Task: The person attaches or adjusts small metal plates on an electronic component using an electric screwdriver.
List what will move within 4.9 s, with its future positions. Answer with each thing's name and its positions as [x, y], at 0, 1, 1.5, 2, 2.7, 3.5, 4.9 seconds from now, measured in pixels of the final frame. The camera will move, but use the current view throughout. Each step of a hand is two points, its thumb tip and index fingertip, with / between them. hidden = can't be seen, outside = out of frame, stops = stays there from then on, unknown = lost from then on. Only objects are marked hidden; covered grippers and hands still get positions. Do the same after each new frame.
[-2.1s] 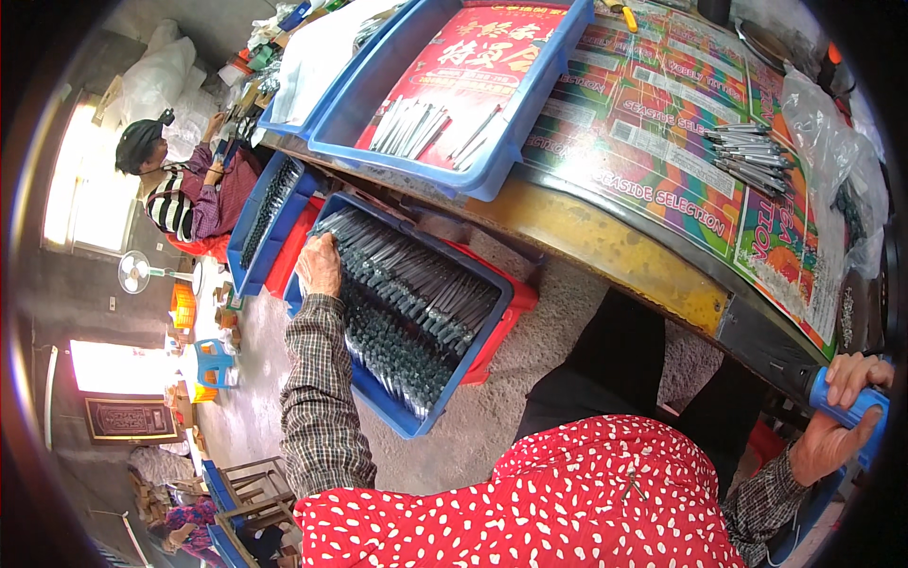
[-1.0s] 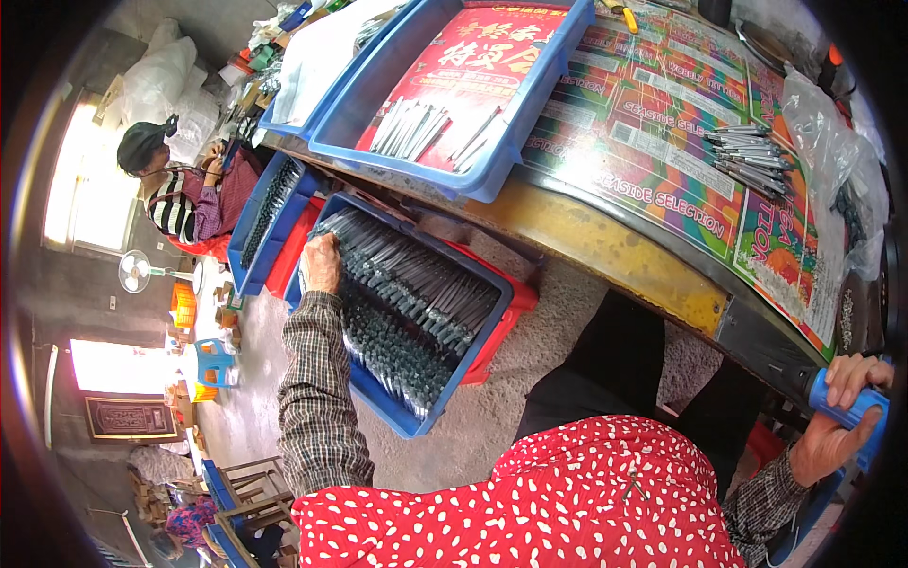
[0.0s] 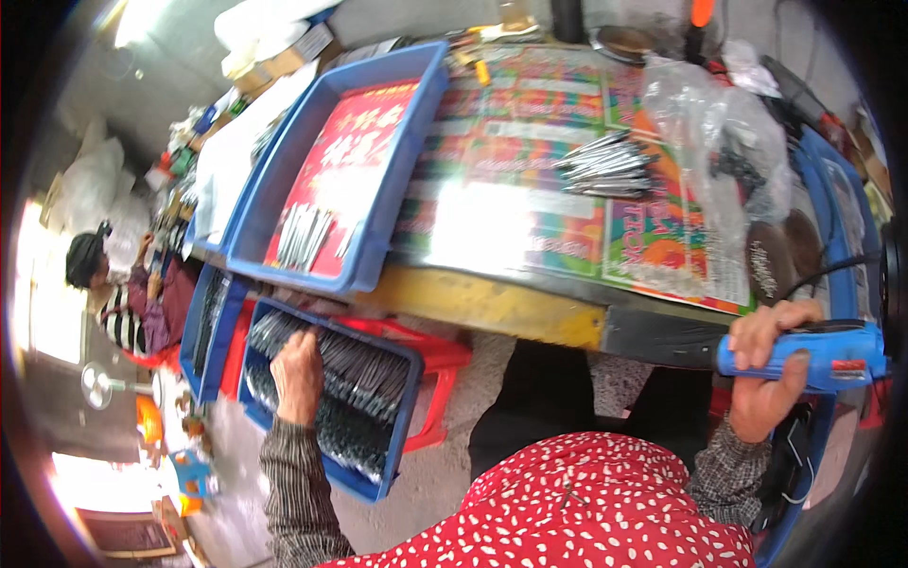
blue electric screwdriver: [812, 356] [815, 376] [820, 366] [828, 332] [819, 306] [825, 319] [829, 334]
thin metal-strip component with dark plastic head: hidden hidden hidden [626, 190] [628, 236] [669, 300] [673, 299]
left hand: [310, 342]/[316, 331] [614, 193]/[620, 181] [632, 195]/[634, 180] [629, 195]/[635, 182] [630, 246]/[632, 231] [661, 306]/[669, 299] [663, 303]/[681, 286]
right hand: [803, 357]/[787, 315] [794, 384]/[782, 342] [811, 379]/[790, 335] [822, 319]/[814, 291] [804, 280]/[803, 263] [838, 318]/[818, 278] [850, 350]/[826, 294]

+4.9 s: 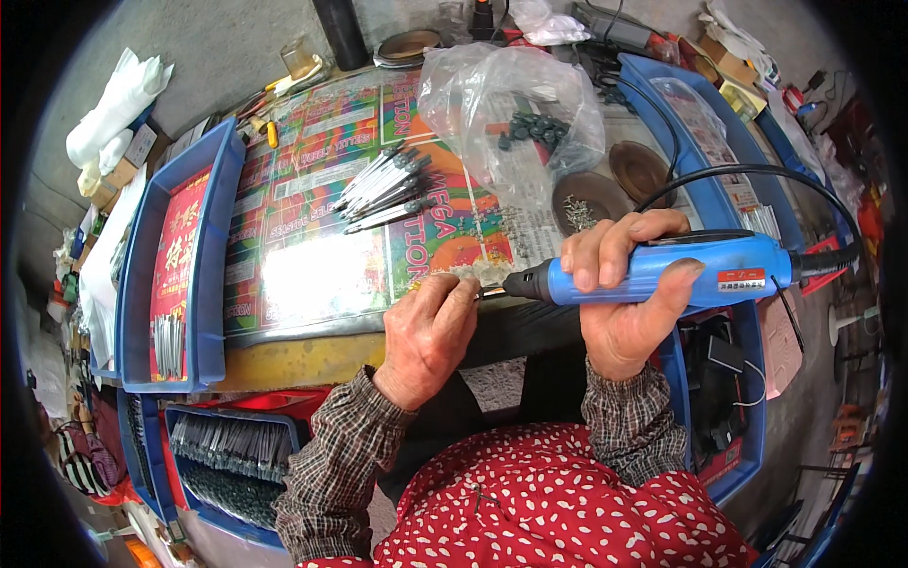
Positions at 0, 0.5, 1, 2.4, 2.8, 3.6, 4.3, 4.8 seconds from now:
blue electric screwdriver: [661, 271] [669, 279] [673, 281] [680, 289] [680, 291] [685, 308] [667, 356] [633, 389]
thin metal-strip component with dark plastic head: [475, 294] [479, 292] [480, 293] [477, 295] [476, 296] [465, 311] [434, 363] [448, 376]
left hand: [469, 301]/[474, 279] [466, 304]/[474, 282] [466, 305]/[474, 287] [464, 302]/[471, 284] [463, 300]/[472, 285] [457, 315]/[466, 296] [438, 372]/[439, 357] [451, 386]/[456, 376]
right hand: [699, 280]/[644, 226] [691, 281]/[644, 231] [686, 281]/[646, 231] [690, 293]/[654, 238] [686, 293]/[653, 242] [680, 313]/[651, 257] [665, 384]/[613, 302] [577, 443]/[582, 345]

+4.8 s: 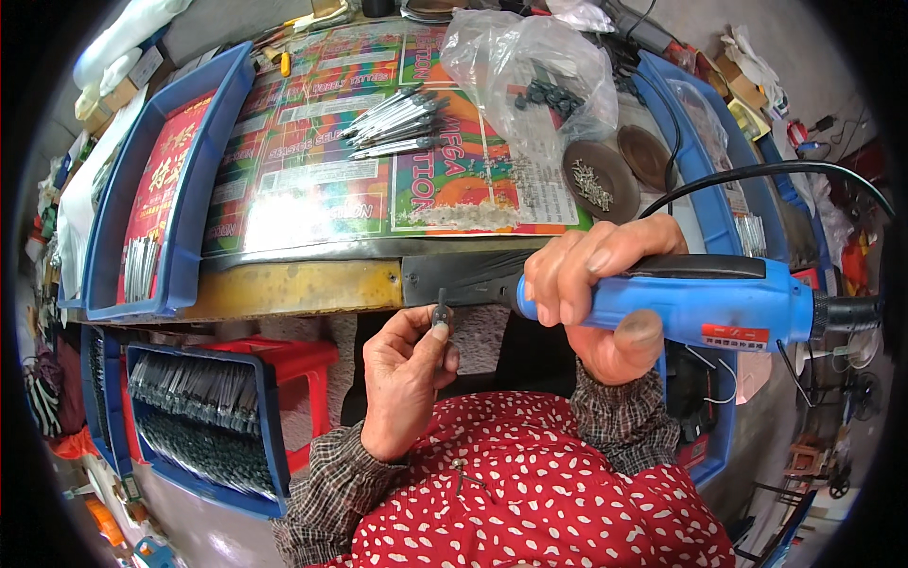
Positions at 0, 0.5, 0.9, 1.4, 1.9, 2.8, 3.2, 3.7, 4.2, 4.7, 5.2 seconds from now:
blue electric screwdriver: [672, 298] [648, 309] [627, 304] [604, 287] [599, 294] [588, 306] [579, 296] [578, 301] [584, 299] [674, 279] [680, 248]
thin metal-strip component with dark plastic head: [441, 315] [454, 306] [454, 305] [456, 304] [457, 304] [456, 304] [455, 304] [458, 303] [455, 304] [373, 265] [323, 240]
left hand: [444, 325]/[449, 318] [456, 310]/[462, 318] [460, 311]/[463, 317] [461, 310]/[466, 318] [462, 309]/[467, 317] [466, 313]/[469, 319] [464, 313]/[469, 317] [467, 313]/[468, 318] [463, 310]/[470, 316] [375, 276]/[370, 267] [316, 190]/[320, 175]
right hand: [618, 355]/[619, 257] [634, 363]/[579, 265] [617, 369]/[564, 266] [545, 389]/[499, 278] [528, 376]/[497, 265] [553, 426]/[472, 307] [518, 387]/[486, 262] [488, 399]/[452, 297] [527, 377]/[494, 266] [625, 327]/[595, 240] [605, 276]/[605, 213]

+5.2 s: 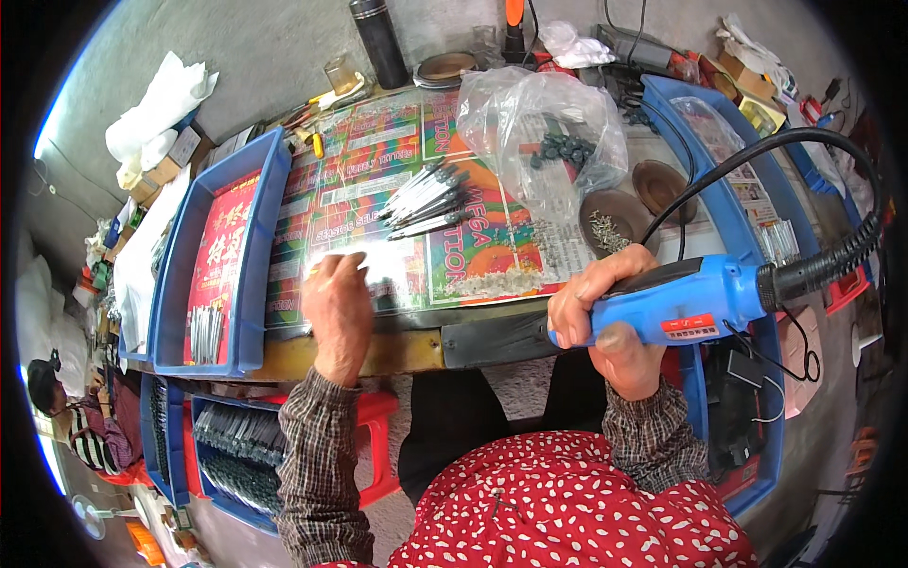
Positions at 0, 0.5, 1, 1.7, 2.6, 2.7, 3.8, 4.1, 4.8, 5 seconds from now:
blue electric screwdriver: [664, 305] [674, 298] [670, 274] [647, 248] [662, 247] [662, 247] [662, 252] [671, 252] stops
thin metal-strip component with dark plastic head: [370, 318] [335, 300] stops
thin metal-strip component with dark plastic head: hidden hidden [450, 238] [453, 268] [513, 285] stops
left hand: [360, 271]/[362, 257] [442, 231]/[439, 218] [454, 241]/[450, 228] [466, 268]/[463, 252] [510, 296]/[508, 284] [509, 296]/[507, 284] [507, 292]/[520, 271] [506, 294]/[519, 274] [509, 294]/[515, 281] unknown
right hand: [587, 345]/[595, 281] [600, 323]/[612, 273] [636, 273]/[624, 241] [604, 240]/[611, 216] [663, 237]/[634, 214] unknown

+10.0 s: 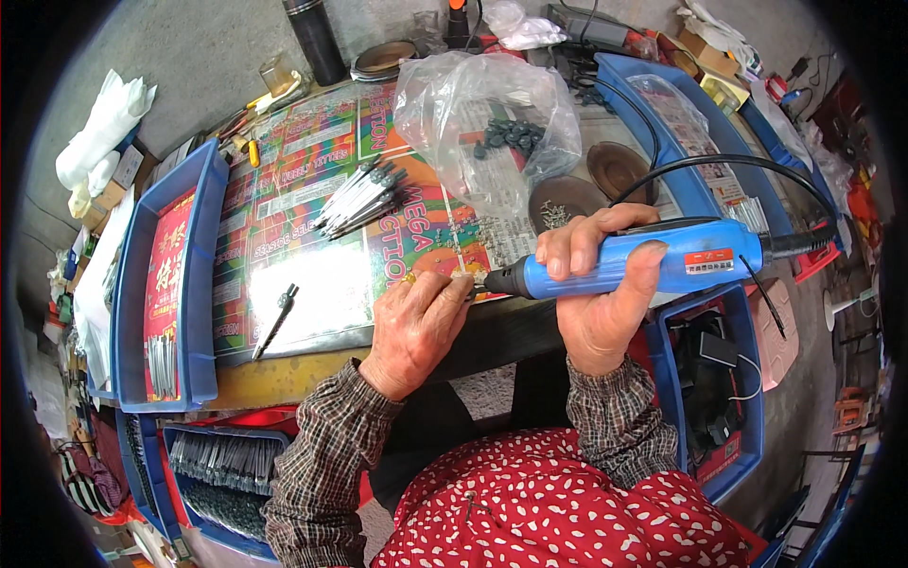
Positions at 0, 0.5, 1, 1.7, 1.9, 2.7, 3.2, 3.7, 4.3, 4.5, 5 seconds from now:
blue electric screwdriver: [636, 261] [643, 259] [657, 270] [633, 350] [613, 370] [566, 404] [549, 421] [535, 415] [500, 418] [501, 420] [483, 429]
thin metal-strip component with dark plastic head: [470, 291] [471, 288] [463, 288] [419, 374] [413, 381] [443, 387] [447, 375] stops
left hand: [454, 304]/[465, 276] [454, 300]/[462, 280] [453, 299]/[458, 281] [422, 384]/[426, 371] [419, 392]/[420, 376] [445, 390]/[453, 387] [449, 381]/[455, 384] stops
right hand: [675, 256]/[609, 218] [682, 251]/[620, 217] [691, 262]/[638, 221] [625, 373]/[599, 287] [629, 402]/[566, 318] [534, 447]/[527, 350] [551, 470]/[502, 372] [536, 470]/[494, 370] [455, 488]/[439, 384] [468, 479]/[442, 368] [466, 490]/[429, 393]

